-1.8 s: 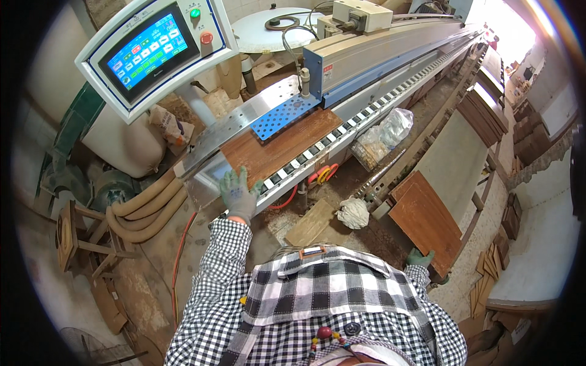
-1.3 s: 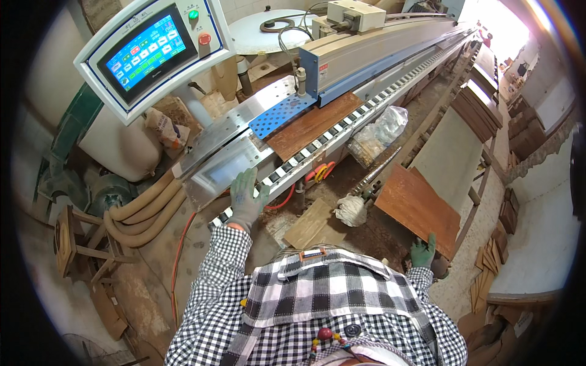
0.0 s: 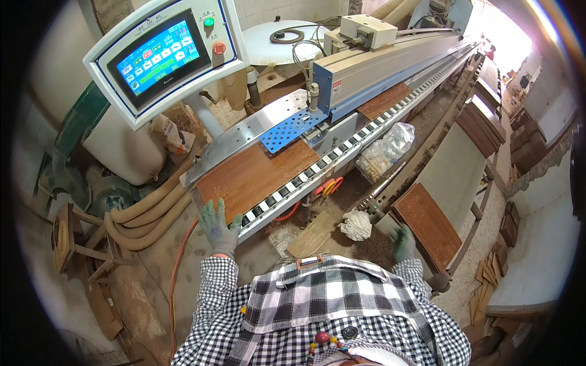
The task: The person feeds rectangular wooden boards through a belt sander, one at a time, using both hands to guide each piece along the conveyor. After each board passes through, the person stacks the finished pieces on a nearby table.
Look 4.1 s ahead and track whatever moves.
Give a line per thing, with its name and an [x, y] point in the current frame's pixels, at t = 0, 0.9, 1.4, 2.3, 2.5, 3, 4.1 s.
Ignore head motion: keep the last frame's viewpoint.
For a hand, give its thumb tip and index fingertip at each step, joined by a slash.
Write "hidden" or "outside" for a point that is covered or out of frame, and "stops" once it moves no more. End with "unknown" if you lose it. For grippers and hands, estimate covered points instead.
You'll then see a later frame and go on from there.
brown wooden board: [257, 178] [277, 181] [271, 181] [268, 176] [284, 167] [312, 151] [461, 96]
brown wooden board: [428, 224] [427, 222] [429, 231] [427, 235] [427, 236] [427, 236] [302, 195]
left hand: [240, 217]/[220, 200] [236, 218]/[217, 200] [238, 217]/[218, 199] [233, 222]/[217, 205] [245, 212]/[229, 195] [278, 186]/[263, 170] [270, 247]/[257, 220]
right hand: [405, 225]/[399, 224] [435, 264]/[438, 269] [433, 273]/[427, 271] [432, 266]/[427, 263] [434, 267]/[428, 265] [439, 267]/[430, 264] [344, 211]/[340, 204]

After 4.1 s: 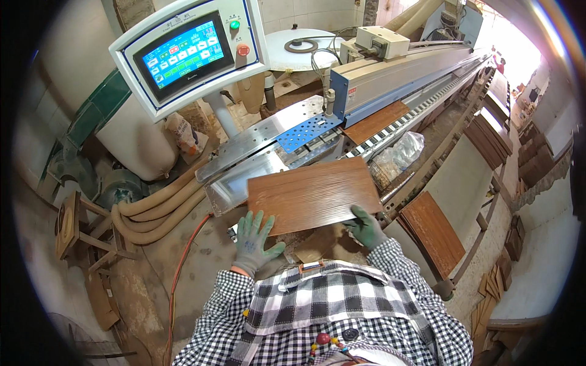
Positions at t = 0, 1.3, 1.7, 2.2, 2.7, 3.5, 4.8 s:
brown wooden board: [313, 195] hidden [277, 174] [276, 174] [275, 175] [301, 160] [420, 101]
brown wooden board: [433, 231] [432, 231] [434, 232] [429, 239] [430, 244] [430, 243] [313, 195]
right hand: [353, 214]/[349, 207] [438, 270]/[439, 276] [432, 274]/[431, 272] [432, 268]/[425, 266] [435, 273]/[425, 270] [436, 275]/[430, 269] [346, 221]/[345, 211]

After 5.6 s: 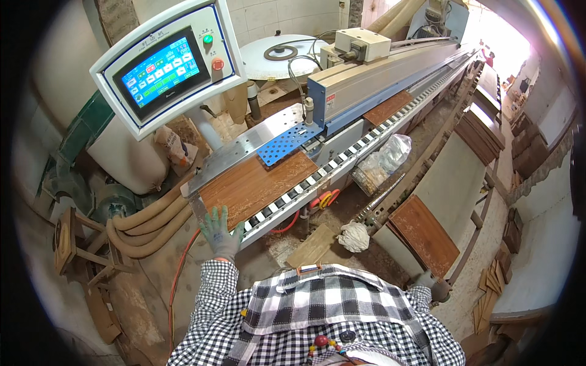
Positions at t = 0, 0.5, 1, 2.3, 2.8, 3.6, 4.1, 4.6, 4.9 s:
brown wooden board: [258, 185] [253, 189] [255, 182] [257, 188] [281, 172] [387, 111] stops
brown wooden board: [424, 234] [422, 233] [421, 230] [418, 240] [418, 242] [379, 208] [267, 203] [257, 189] [257, 187]
left hand: [240, 226]/[222, 209] [237, 228]/[219, 210] [232, 225]/[217, 208] [230, 234]/[216, 217] [260, 211]/[243, 194] [278, 234]/[264, 207] [247, 252]/[232, 230] [233, 230]/[219, 211] [224, 226]/[212, 210]
right hand: [429, 268]/[433, 272] [433, 272]/[435, 279] [424, 272]/[419, 270] [423, 270]/[414, 268] [424, 270]/[418, 265] [407, 242]/[402, 235] [303, 210]/[294, 207] [382, 231]/[377, 233] [420, 276]/[421, 278]

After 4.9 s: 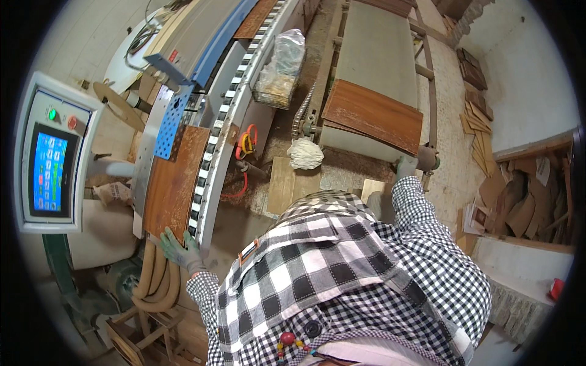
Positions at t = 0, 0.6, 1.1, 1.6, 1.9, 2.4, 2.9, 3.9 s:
brown wooden board: [176, 183] [179, 183] [153, 205] [140, 220] [138, 222] [144, 207] [172, 153] outside
brown wooden board: [374, 115] [368, 115] [373, 123] [379, 122] [382, 121] [381, 122] [382, 117] [194, 195]
left hand: [185, 233]/[166, 228] [183, 233]/[164, 228] [189, 234]/[168, 229] [190, 240]/[169, 236] [190, 242]/[171, 239] [190, 229]/[171, 225] [197, 184]/[178, 180] [221, 242]/[195, 233]
right hand: [402, 156]/[404, 156] [397, 155]/[396, 154] [406, 155]/[397, 151] [399, 147]/[388, 148] [401, 148]/[390, 148] [400, 147]/[391, 146] [403, 138]/[396, 137] [242, 180]/[232, 170]

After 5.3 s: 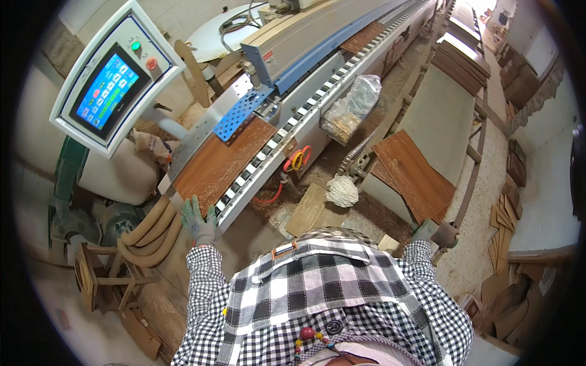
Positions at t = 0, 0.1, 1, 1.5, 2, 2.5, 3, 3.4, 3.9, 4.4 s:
brown wooden board: [223, 165] [225, 163] [223, 165] [223, 166] [243, 144] [274, 120] [389, 10] stops
brown wooden board: [414, 175] [416, 176] [418, 195] [418, 193] [418, 196] [421, 187] [338, 161] [231, 180] [214, 169] hidden
left hand: [211, 209]/[194, 196] [212, 207]/[195, 194] [215, 211]/[196, 198] [212, 216]/[196, 204] [229, 192]/[213, 180] [245, 172]/[231, 157] [259, 212]/[238, 187] [237, 230]/[218, 211] [217, 211]/[199, 196] unknown
right hand: [429, 219]/[425, 221] [429, 219]/[424, 218] [427, 223]/[419, 219] [427, 224]/[421, 217] [431, 226]/[421, 222] [435, 216]/[432, 214] [374, 190]/[372, 179] [276, 175]/[269, 177] [392, 189]/[386, 189] [439, 218]/[435, 222]

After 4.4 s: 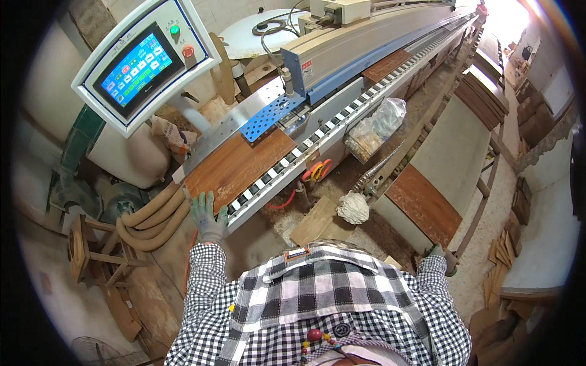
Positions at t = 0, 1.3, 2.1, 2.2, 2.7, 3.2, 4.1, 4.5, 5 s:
brown wooden board: hidden [242, 165] [241, 170] [244, 167] [275, 145] [365, 83] stops
brown wooden board: [424, 205] [425, 215] [420, 218] [421, 216] [424, 213] [406, 190] [243, 170] [243, 162] [243, 163]
right hand: [440, 244]/[436, 248] [422, 240]/[421, 232] [424, 244]/[415, 243] [426, 244]/[417, 242] [434, 239]/[427, 237] [426, 226]/[424, 221] [336, 188]/[326, 189] [432, 240]/[435, 242] [424, 246]/[427, 249]

